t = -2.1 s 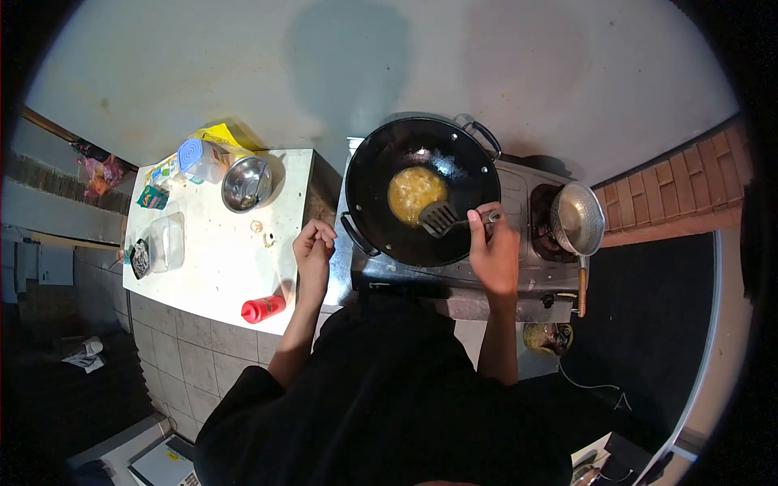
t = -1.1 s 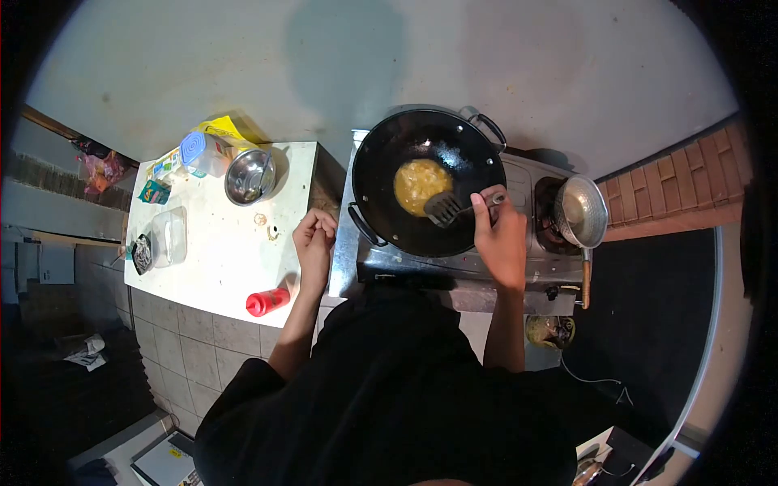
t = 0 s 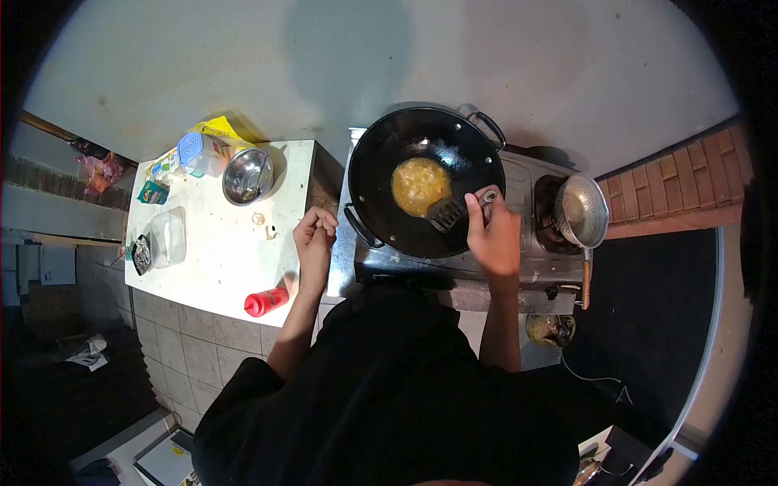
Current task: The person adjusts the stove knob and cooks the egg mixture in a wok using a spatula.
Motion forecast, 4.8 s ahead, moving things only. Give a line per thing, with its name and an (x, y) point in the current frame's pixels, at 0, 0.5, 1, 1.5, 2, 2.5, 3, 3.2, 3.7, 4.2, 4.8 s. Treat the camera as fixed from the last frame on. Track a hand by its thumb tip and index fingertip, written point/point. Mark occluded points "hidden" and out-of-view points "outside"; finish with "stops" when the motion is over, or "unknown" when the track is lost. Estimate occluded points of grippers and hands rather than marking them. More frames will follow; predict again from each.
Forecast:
black slotted spatula: (459, 210) (470, 198) (472, 183) (462, 198) (461, 203) (460, 202) (455, 202) (454, 202) (455, 213) (452, 203) (454, 213)
right hand: (474, 197)/(481, 203) (491, 188)/(495, 194) (490, 171)/(494, 175) (479, 181)/(487, 191) (475, 181)/(487, 189) (467, 184)/(483, 191) (466, 184)/(481, 190) (466, 185)/(480, 193) (475, 190)/(483, 200) (483, 185)/(488, 195) (476, 188)/(484, 200)

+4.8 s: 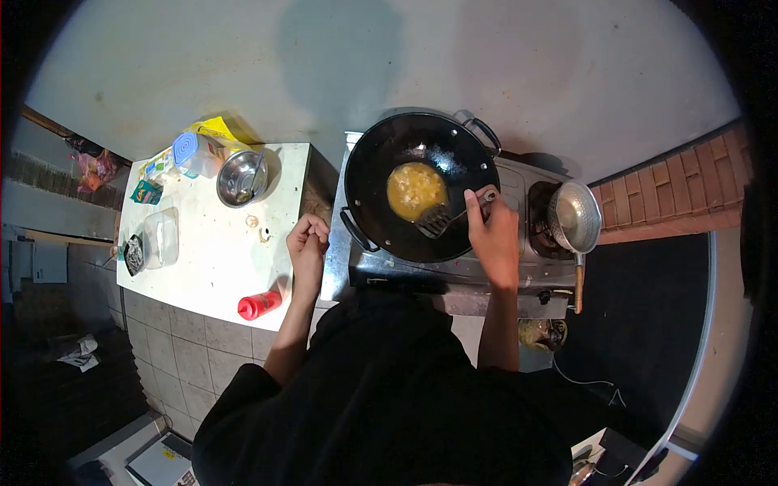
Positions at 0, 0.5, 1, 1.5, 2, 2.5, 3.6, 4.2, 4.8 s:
black slotted spatula: (451, 217) (451, 210) (451, 215) (453, 217) (453, 215) (452, 213) (455, 201) (451, 207) (453, 211)

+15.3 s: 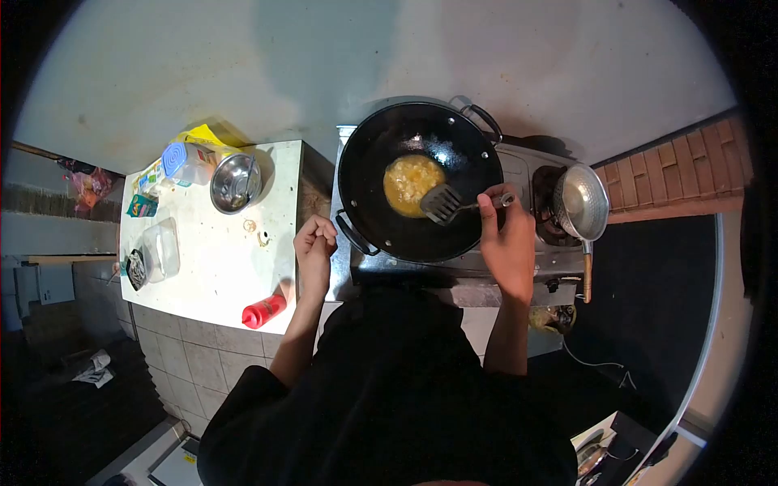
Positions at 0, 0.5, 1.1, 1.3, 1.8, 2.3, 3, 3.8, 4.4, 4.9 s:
left hand: (327, 236)/(333, 233) (329, 235)/(336, 232) (326, 236)/(332, 234) (324, 239)/(330, 237) (326, 239)/(332, 236) (329, 240)/(335, 237) (316, 241)/(322, 238) (312, 241)/(317, 237) (315, 242)/(320, 238) (316, 245)/(322, 242)
right hand: (486, 195)/(491, 198) (486, 196)/(491, 200) (477, 201)/(483, 205) (481, 199)/(486, 203) (484, 191)/(490, 194) (489, 186)/(495, 191) (470, 194)/(478, 199) stops

